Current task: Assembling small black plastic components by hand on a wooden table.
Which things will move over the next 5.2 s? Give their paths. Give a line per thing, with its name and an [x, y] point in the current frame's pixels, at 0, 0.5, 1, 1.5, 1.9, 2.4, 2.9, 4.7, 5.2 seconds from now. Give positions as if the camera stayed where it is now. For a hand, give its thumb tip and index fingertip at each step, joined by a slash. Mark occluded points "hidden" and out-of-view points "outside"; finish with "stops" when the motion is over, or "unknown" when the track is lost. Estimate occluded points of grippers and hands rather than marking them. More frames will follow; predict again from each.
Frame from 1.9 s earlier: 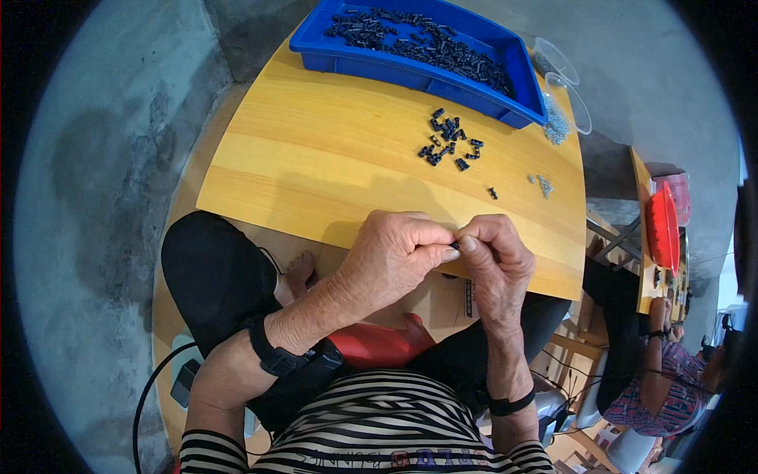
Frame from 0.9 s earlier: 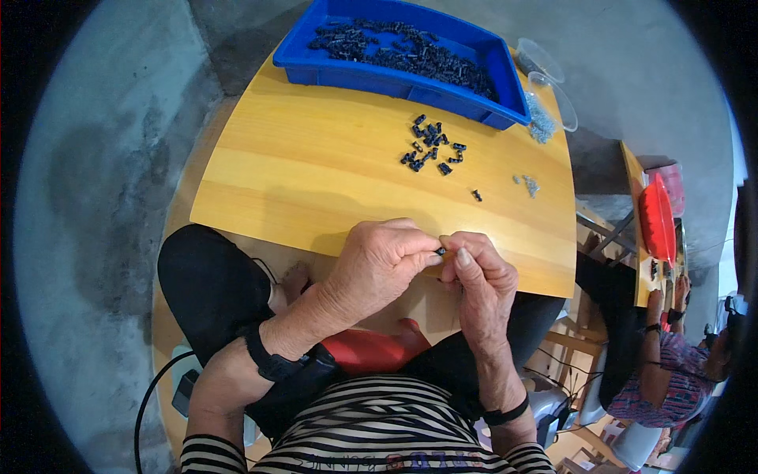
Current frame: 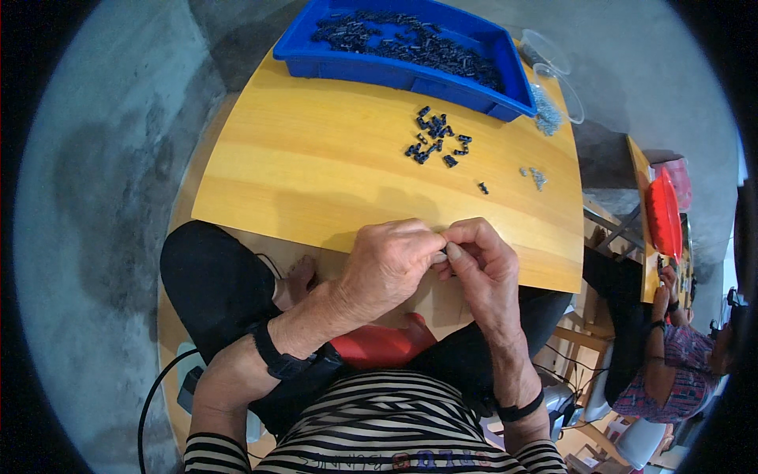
small black plastic tube: [444, 250] [442, 236] [441, 233] [444, 236] [445, 237] [444, 236] [444, 237] [445, 249] hidden
small black plastic cap: [482, 187] [482, 187] [485, 202] [453, 228] [453, 228] [450, 231] [449, 234] [448, 246] hidden
left hand: [436, 255]/[440, 244] [433, 240]/[435, 232] [434, 239]/[435, 231] [440, 244]/[443, 237] [443, 247]/[446, 239] [441, 246]/[443, 239] [441, 247]/[439, 251] [440, 256]/[447, 249] [443, 241]/[442, 231]
right hand: [447, 246]/[444, 235] [491, 202]/[495, 191] [489, 201]/[486, 201] [458, 226]/[449, 214] [459, 226]/[449, 217] [454, 230]/[448, 219] [447, 234]/[444, 225] [453, 243]/[445, 225] [448, 232]/[446, 214]

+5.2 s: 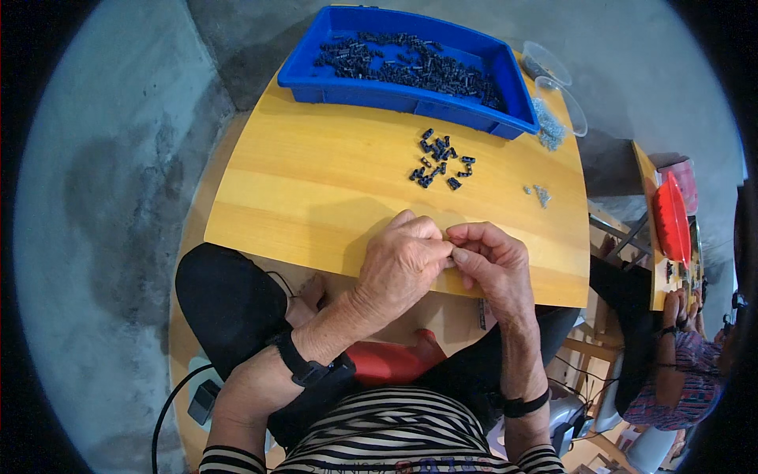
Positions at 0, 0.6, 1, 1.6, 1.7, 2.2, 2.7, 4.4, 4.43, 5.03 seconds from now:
left hand: [449, 262]/[448, 251] [434, 258]/[430, 254] [432, 257]/[430, 251] [435, 260]/[433, 254] [435, 263]/[434, 254] [436, 264]/[432, 256] [438, 265]/[434, 257] [436, 276]/[427, 277] stops
right hand: [454, 253]/[451, 234] [441, 247]/[439, 234] [440, 245]/[439, 231] [478, 167]/[440, 167] [468, 165]/[428, 166] [438, 158]/[413, 162] [429, 165]/[400, 173] [427, 179]/[430, 181] [427, 180]/[432, 181] [430, 185]/[430, 189]

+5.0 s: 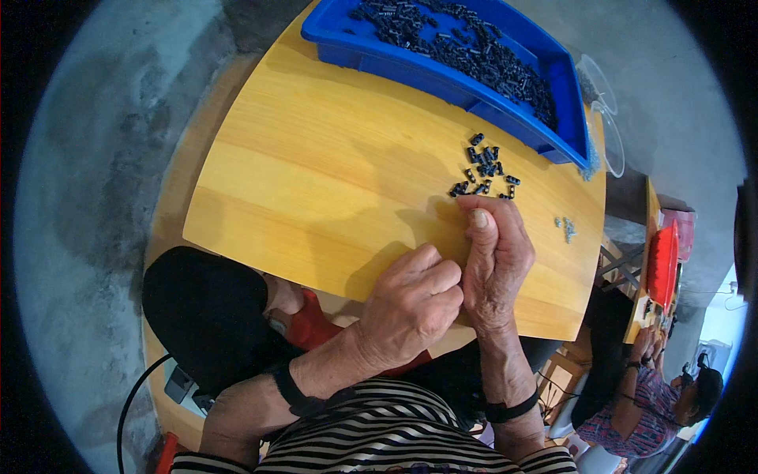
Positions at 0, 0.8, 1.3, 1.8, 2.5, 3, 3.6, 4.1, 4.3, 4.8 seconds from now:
small black plastic tube: [512, 180] [512, 180] [512, 180] [512, 180] [512, 180] [512, 180] [512, 180] [526, 204] [511, 238] [496, 237]
left hand: [451, 302]/[440, 306] [453, 301]/[444, 307] [437, 288]/[434, 292] [427, 281]/[434, 280] [476, 304]/[472, 299] [452, 239]/[458, 229] [446, 246]/[452, 237] [451, 249]/[455, 243] stops
right hand: [472, 207]/[468, 207] [463, 204]/[466, 212] [450, 202]/[452, 213] [444, 202]/[447, 210] [495, 314]/[510, 310] [596, 309]/[605, 299] [519, 181]/[520, 172] [523, 205]/[528, 203] [508, 237]/[511, 236] [495, 242]/[500, 236]

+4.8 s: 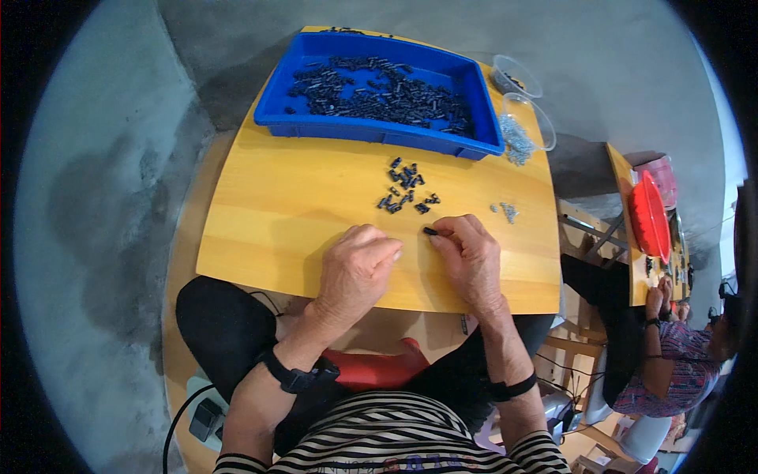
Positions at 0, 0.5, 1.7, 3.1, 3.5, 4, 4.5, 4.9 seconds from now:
small black plastic tube: [430, 231] [426, 249] [398, 257] [421, 282] [420, 282] [416, 276] stops
tiny translucent grey insert: hidden hidden hidden hidden hidden [488, 209] [425, 271] [421, 271]
left hand: [395, 251]/[396, 245] [420, 274]/[417, 254] [397, 267]/[398, 259] [416, 289]/[414, 279] [417, 289]/[415, 280] [417, 284]/[412, 273] [415, 279]/[413, 269] [413, 275]/[410, 267]
right hand: [438, 238]/[441, 232] [429, 255]/[436, 247] [418, 272]/[422, 260] [494, 213]/[498, 212] [499, 205]/[497, 203] [491, 210]/[485, 201] [426, 268]/[421, 266] [425, 269]/[419, 263]

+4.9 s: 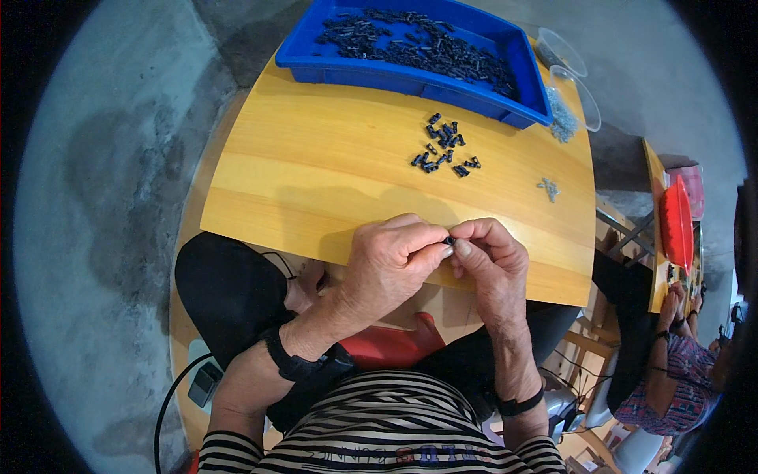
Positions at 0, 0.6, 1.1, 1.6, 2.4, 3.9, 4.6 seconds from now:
tiny translucent grey insert: [454, 243] [477, 236] [458, 248] [449, 254] hidden [453, 246] hidden
left hand: [444, 246]/[442, 236] [440, 250]/[442, 235] [442, 252]/[445, 237] [430, 260]/[438, 249] [440, 259]/[437, 249] [446, 253]/[448, 241] [438, 250]/[440, 240]
right hand: [458, 240]/[452, 233] [485, 231]/[474, 227] [464, 245]/[459, 221] [452, 252]/[450, 228] [456, 245]/[445, 233] [459, 242]/[444, 225] [447, 240]/[438, 226]

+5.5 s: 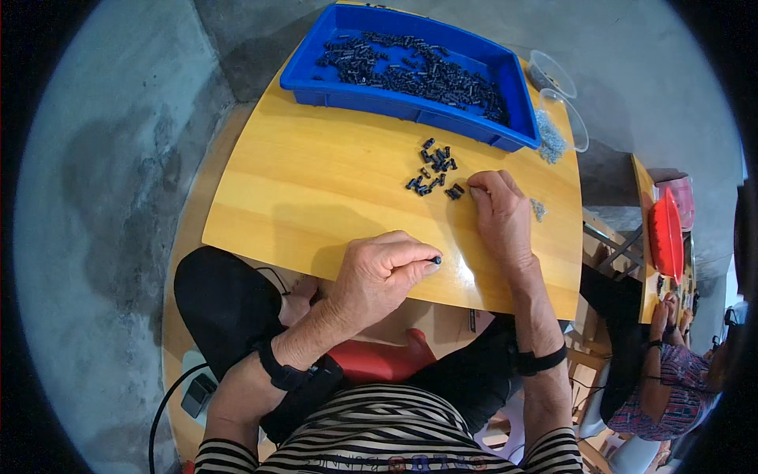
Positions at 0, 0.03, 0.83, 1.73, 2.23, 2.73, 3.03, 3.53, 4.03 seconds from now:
left hand: [429, 265]/[432, 256] [429, 266]/[432, 256] [433, 267]/[436, 258] [438, 270]/[440, 265] [438, 269]/[444, 265] [440, 271]/[443, 265] [439, 270]/[442, 264] [437, 272]/[440, 271] [440, 271]/[443, 266]
right hand: [476, 188]/[475, 185] [478, 191]/[477, 188] [459, 248]/[453, 238] [447, 257]/[444, 247] [449, 256]/[445, 245] [451, 257]/[447, 246] [447, 261]/[444, 249] [443, 266]/[441, 253] [457, 264]/[444, 248]

